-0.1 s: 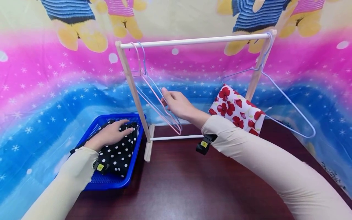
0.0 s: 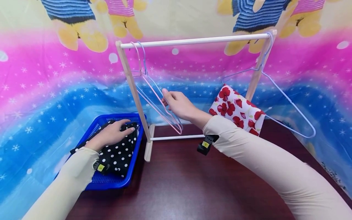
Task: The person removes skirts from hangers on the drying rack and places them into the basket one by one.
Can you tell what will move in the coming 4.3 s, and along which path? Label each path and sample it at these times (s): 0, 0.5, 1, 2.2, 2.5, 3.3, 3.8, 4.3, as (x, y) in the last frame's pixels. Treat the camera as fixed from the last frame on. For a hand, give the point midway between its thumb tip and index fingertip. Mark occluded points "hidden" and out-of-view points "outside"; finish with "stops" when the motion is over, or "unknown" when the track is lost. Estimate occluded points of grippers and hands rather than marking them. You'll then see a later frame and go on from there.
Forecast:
left hand: (133, 124) (139, 125) (144, 127) (166, 139) (171, 141) (188, 142) (195, 142) (199, 142)
right hand: (163, 97) (167, 99) (174, 102) (194, 112) (198, 114) (211, 111) (234, 101) (261, 91)

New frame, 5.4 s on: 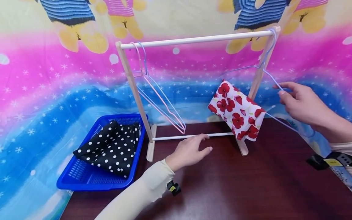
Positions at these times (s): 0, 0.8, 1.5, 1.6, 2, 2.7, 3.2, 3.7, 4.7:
white skirt with red flowers: (237, 111) (231, 109) (226, 107) (225, 107) (222, 106) (219, 106) (216, 106) (213, 106) (206, 106)
light blue wire hanger: (265, 95) (261, 95) (257, 96) (256, 96) (250, 96) (245, 95) (243, 95) (240, 95) (234, 95)
left hand: (213, 143) (213, 143) (212, 143) (212, 143) (211, 143) (210, 143) (211, 142) (209, 140) (201, 137)
right hand: (278, 89) (278, 97) (273, 98) (272, 98) (267, 98) (263, 96) (258, 98) (254, 100) (250, 100)

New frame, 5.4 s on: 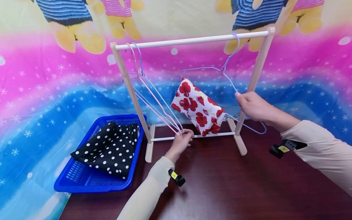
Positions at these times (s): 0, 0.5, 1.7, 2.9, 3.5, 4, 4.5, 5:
white skirt with red flowers: (199, 107) (194, 108) (185, 110) (181, 113) (180, 113) (180, 114) (179, 116) (178, 117)
light blue wire hanger: (223, 96) (219, 97) (208, 98) (204, 98) stops
left hand: (195, 133) (191, 131) (184, 124) (180, 122) (178, 121) (179, 121) (176, 125) (172, 124)
right hand: (243, 101) (238, 101) (226, 103) (223, 104) (223, 104) (224, 103) stops

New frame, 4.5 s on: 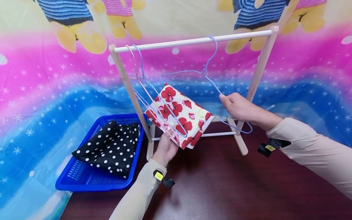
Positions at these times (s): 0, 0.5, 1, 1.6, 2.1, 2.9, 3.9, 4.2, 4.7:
white skirt with red flowers: (180, 116) (179, 117) (179, 119) (179, 122) (179, 125) (178, 128) (179, 133) stops
left hand: (177, 125) (173, 124) (173, 126) (173, 129) (169, 132) (165, 138) (161, 144) (161, 145) (160, 147)
right hand: (227, 103) (227, 102) (228, 101) (229, 100) (230, 99) (231, 98) stops

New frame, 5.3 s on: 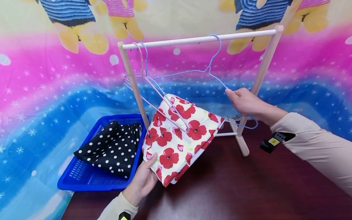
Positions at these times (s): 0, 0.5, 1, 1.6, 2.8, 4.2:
white skirt with red flowers: (180, 137) (181, 139) (180, 138) (179, 138) (170, 156) (151, 149)
left hand: (158, 150) (157, 153) (153, 153) (149, 152) (146, 151) (133, 133)

